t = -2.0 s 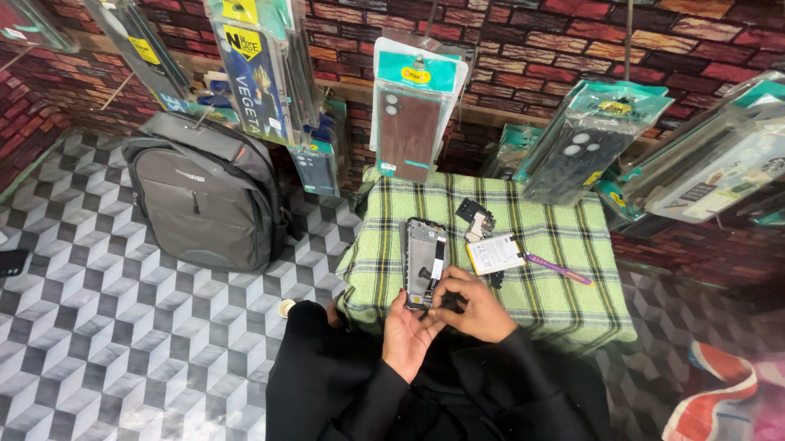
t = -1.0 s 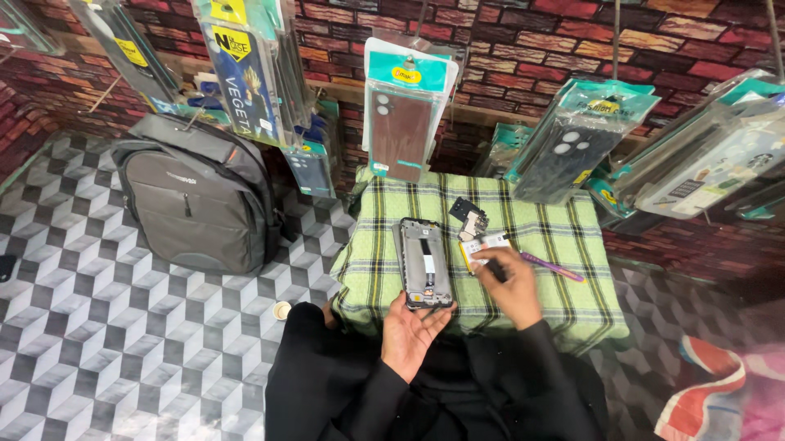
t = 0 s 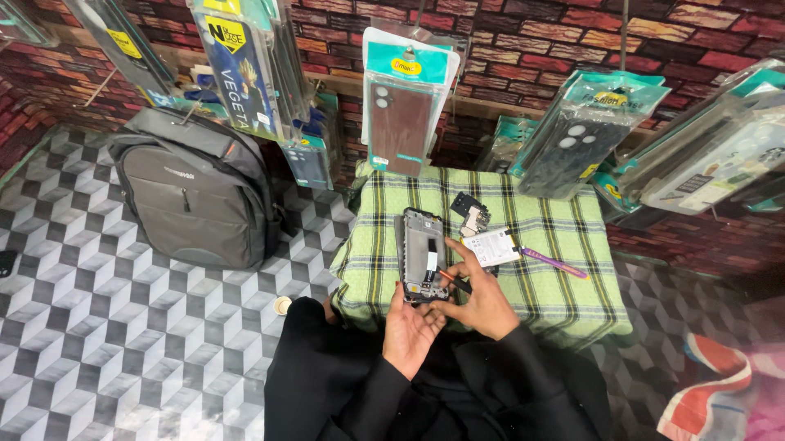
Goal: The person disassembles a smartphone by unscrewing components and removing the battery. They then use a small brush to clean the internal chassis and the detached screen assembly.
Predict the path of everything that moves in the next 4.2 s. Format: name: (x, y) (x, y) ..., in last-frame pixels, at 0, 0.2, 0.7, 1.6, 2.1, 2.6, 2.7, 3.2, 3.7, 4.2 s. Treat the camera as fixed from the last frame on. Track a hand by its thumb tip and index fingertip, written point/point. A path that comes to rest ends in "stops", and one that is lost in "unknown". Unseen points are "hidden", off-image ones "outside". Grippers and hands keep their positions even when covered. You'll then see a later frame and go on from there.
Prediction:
black-edged phone chassis frame: (424, 255) (426, 257) (441, 243) (500, 219) (550, 225) stops
small black and orange screwdriver: (457, 282) (459, 283) (475, 279) (555, 255) (594, 243) (586, 255) (561, 253) (464, 261) stops
left hand: (398, 284)/(430, 285) (396, 284)/(427, 285) (397, 285)/(430, 284) (410, 293)/(422, 291) (413, 295)/(420, 289) (407, 289)/(410, 285) (399, 285)/(405, 283) (389, 290)/(400, 291) (401, 293)/(388, 279) (404, 299)/(390, 278)
right hand: (436, 307)/(448, 238) (438, 307)/(450, 238) (451, 288)/(473, 230) (540, 249)/(561, 227) (580, 245)/(611, 229) (578, 260)/(604, 224) (555, 256)/(568, 226) (478, 266)/(475, 237) (553, 281)/(550, 263) (565, 280)/(557, 248)

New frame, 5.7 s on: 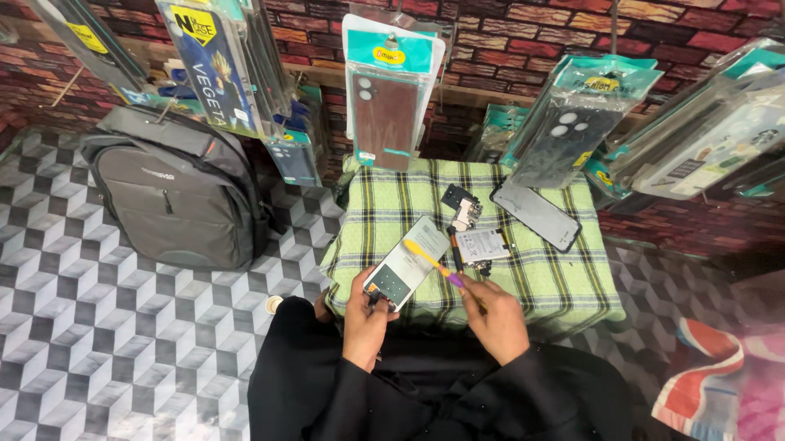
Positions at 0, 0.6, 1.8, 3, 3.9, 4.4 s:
yellow and purple toothbrush: (454, 278) (439, 295) (460, 270) (447, 315) (439, 318) (439, 317)
left hand: (384, 298)/(376, 267) (384, 299)/(377, 267) (383, 300)/(376, 267) (374, 297)/(362, 270) (370, 292)/(363, 270) (357, 294)/(366, 270)
right hand: (462, 294)/(456, 276) (452, 305)/(445, 288) (471, 290)/(464, 268) (468, 321)/(458, 311) (458, 326)/(446, 314) (459, 325)/(446, 313)

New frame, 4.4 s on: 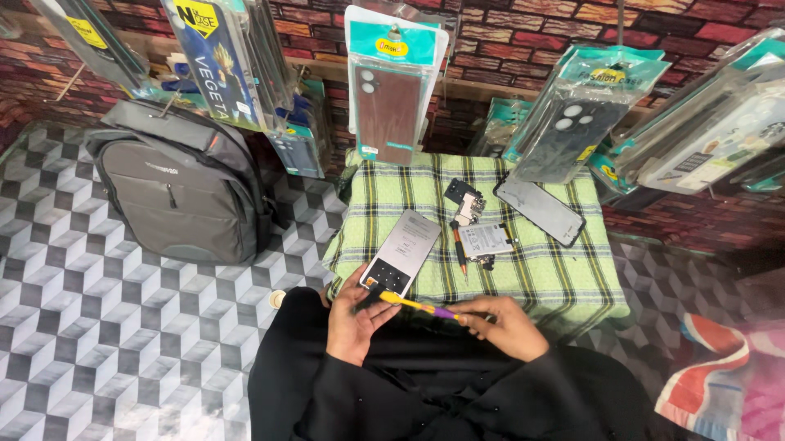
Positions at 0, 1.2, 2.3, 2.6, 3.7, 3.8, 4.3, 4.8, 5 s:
yellow and purple toothbrush: (442, 312) (445, 316) (468, 274) (435, 309) (453, 267) (424, 299) (418, 296) (450, 261) (450, 265)
left hand: (360, 290)/(369, 266) (370, 287)/(369, 266) (364, 301)/(347, 262) (368, 297)/(360, 271) (389, 301)/(379, 295) (391, 300)/(379, 295) (391, 301)/(377, 307) stops
right hand: (462, 321)/(449, 308) (467, 324)/(456, 312) (483, 295)/(479, 284) (459, 316)/(451, 307) (471, 286)/(465, 272) (454, 304)/(443, 292) (448, 303)/(436, 290) (475, 277)/(473, 269) (477, 280)/(474, 271)

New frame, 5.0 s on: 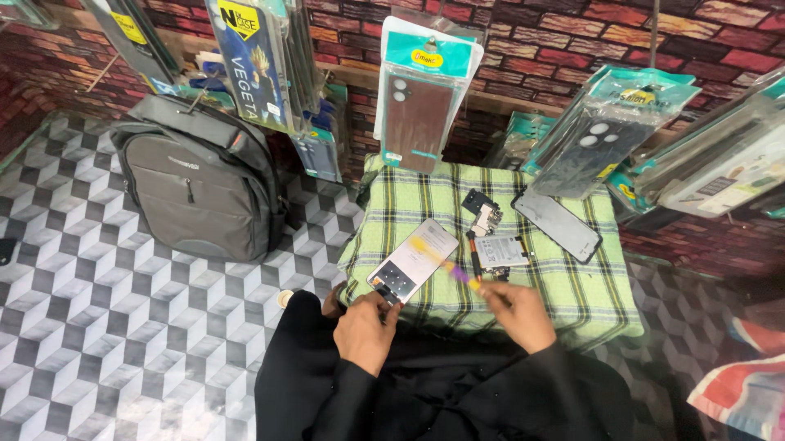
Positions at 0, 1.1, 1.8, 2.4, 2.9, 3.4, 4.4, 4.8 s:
yellow and purple toothbrush: (459, 274) (470, 280) (477, 284) (438, 313) (433, 301) (460, 268) (477, 291) (526, 272)
left hand: (397, 305)/(383, 309) (389, 303)/(384, 282) (389, 301)/(384, 288) (389, 301)/(383, 291) (391, 302)/(383, 291) (391, 300)/(383, 290) (388, 299)/(381, 288) (392, 300)/(374, 271)
right hand: (485, 291)/(482, 281) (482, 315)/(483, 303) (492, 319)/(492, 305) (463, 335)/(459, 325) (460, 322)/(456, 314) (474, 298)/(472, 288) (493, 322)/(490, 308) (542, 296)/(541, 281)

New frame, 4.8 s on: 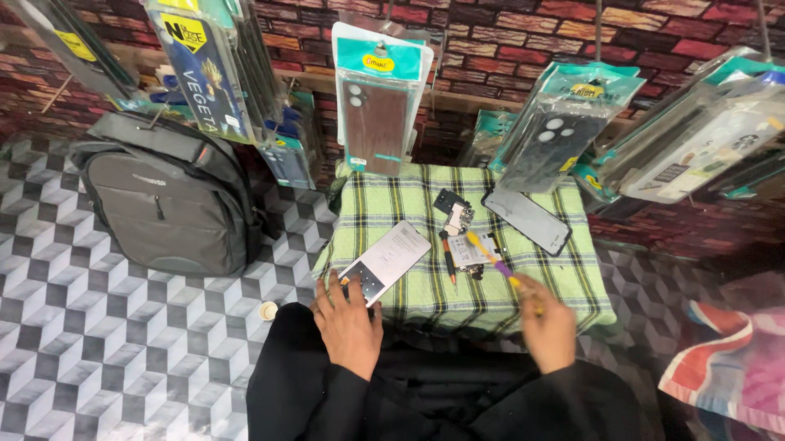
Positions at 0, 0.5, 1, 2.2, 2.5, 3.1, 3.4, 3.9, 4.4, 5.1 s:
black-edged phone chassis frame: (526, 219) (526, 219) (526, 219) (526, 219) (526, 219) (526, 219) (525, 217) (518, 230) (424, 268) (411, 287)
yellow and purple toothbrush: (502, 267) (505, 259) (502, 241) (496, 237) (496, 237) (496, 237) (496, 237) (496, 237) (496, 237) (486, 237)
left hand: (374, 305)/(354, 276) (378, 308)/(355, 279) (388, 309)/(350, 272) (390, 313)/(369, 282) (392, 312)/(382, 292) (392, 308)/(380, 299) (381, 302)/(366, 292) (405, 299)/(395, 280) (423, 297)/(409, 270) (362, 286)/(423, 273)
right hand: (522, 289)/(521, 275) (525, 283)/(518, 263) (517, 279)/(504, 252) (445, 275)/(448, 256) (458, 269)/(451, 250) (473, 267)/(475, 248) (524, 250)/(531, 229) (518, 264)/(532, 260) (439, 316)/(458, 277) (493, 273)/(498, 241)

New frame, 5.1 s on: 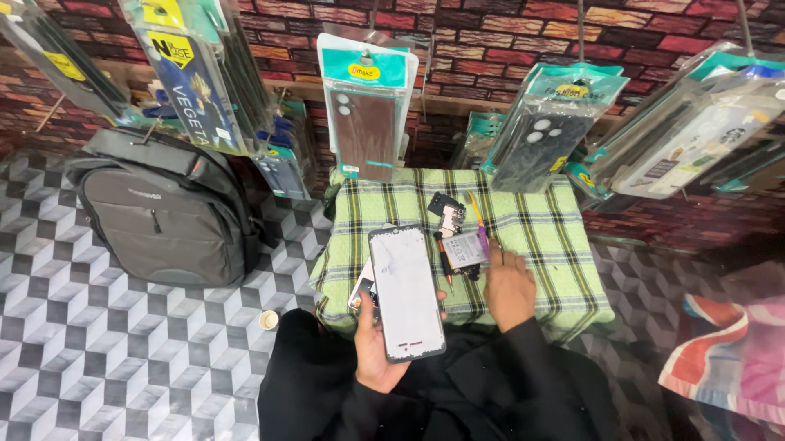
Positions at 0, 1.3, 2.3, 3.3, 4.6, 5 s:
black-edged phone chassis frame: (406, 292) (415, 300) (401, 296) (385, 289) (397, 292) (400, 295)
yellow and purple toothbrush: (483, 238) (467, 263) (460, 261) (463, 299) (440, 313) (453, 267)
left hand: (360, 292)/(421, 276) (386, 292)/(430, 287) (374, 292)/(415, 285) (361, 290)/(397, 281) (348, 289)/(412, 277) (340, 295)/(409, 281)
right hand: (492, 273)/(496, 241) (477, 276)/(473, 261) (470, 273)/(468, 256) (479, 303)/(469, 289) (461, 311)/(452, 299) (468, 281)/(464, 267)

